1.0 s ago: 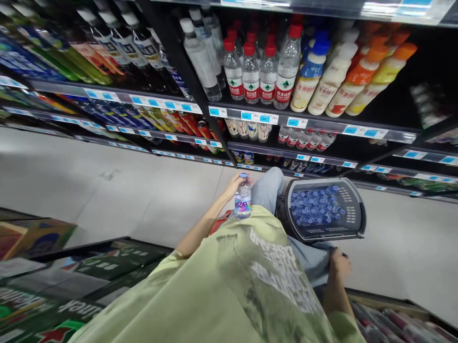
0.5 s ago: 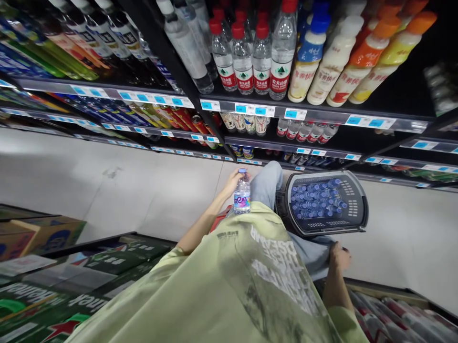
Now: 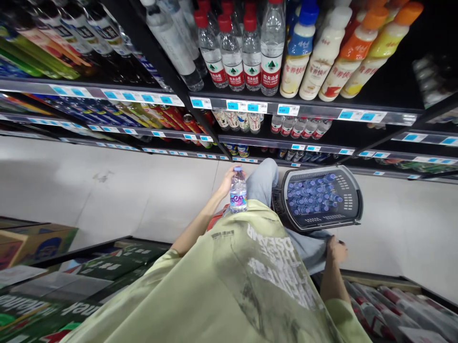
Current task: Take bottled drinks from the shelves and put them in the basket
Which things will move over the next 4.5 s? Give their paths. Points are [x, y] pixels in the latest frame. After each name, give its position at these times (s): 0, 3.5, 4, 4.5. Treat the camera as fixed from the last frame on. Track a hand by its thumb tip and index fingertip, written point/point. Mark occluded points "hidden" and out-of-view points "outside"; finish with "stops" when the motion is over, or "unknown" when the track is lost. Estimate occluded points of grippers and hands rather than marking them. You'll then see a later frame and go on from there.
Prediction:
small blue-capped Ganten water bottle: [238, 191] [249, 196] [247, 199] [250, 200]
left hand: [237, 172]/[241, 166] [249, 174]/[250, 182] [253, 180]/[253, 185] [249, 182]/[256, 185]

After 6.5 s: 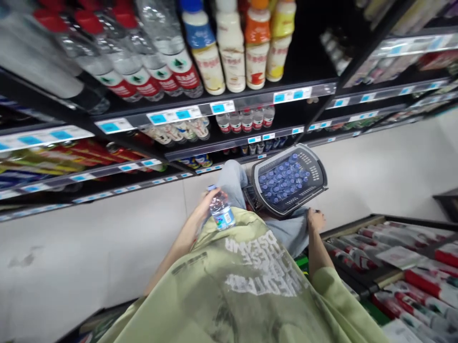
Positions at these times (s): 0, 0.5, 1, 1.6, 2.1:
small blue-capped Ganten water bottle: [221, 209] [238, 190] [270, 177] [316, 164] [328, 159]
left hand: [223, 187]/[223, 192] [231, 176]/[229, 179] [259, 179]/[257, 174] [289, 169]/[288, 165] [306, 160]/[302, 156]

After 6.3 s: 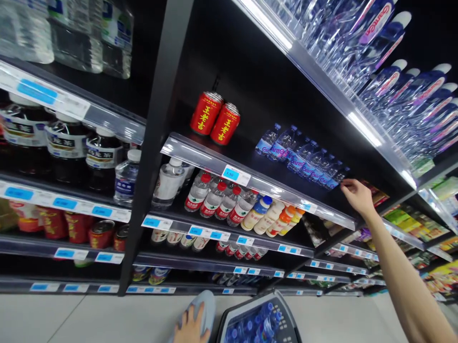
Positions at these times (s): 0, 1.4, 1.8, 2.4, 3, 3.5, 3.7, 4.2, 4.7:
blue-capped Ganten water bottle: hidden [302, 161] [306, 159] [364, 259] outside outside outside outside outside
right hand: [341, 187]/[340, 183] [287, 156]/[302, 148] [294, 159]/[304, 150] [345, 247]/[382, 262] outside outside outside outside outside

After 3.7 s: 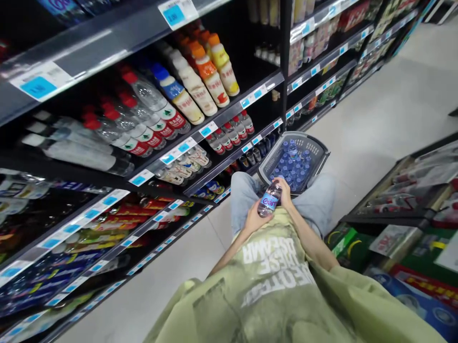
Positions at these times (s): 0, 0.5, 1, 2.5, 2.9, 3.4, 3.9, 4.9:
left hand: [271, 217]/[264, 200] [273, 220]/[270, 210] [275, 224]/[269, 208] [276, 221]/[270, 201] [274, 219]/[265, 199] [270, 215]/[269, 204] [274, 220]/[265, 199] unknown

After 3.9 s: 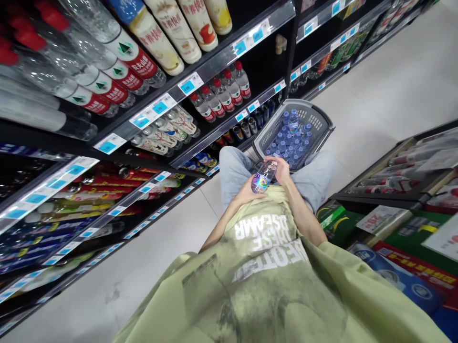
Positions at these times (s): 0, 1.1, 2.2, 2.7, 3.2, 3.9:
blue-capped Ganten water bottle: [264, 176] [263, 177] [264, 175] [262, 178] [264, 180] [243, 178]
right hand: [274, 156]/[269, 160] [272, 157]/[267, 158] [272, 158]/[267, 159] [270, 159]/[265, 159] [270, 159]/[265, 160] [263, 169]/[256, 159]

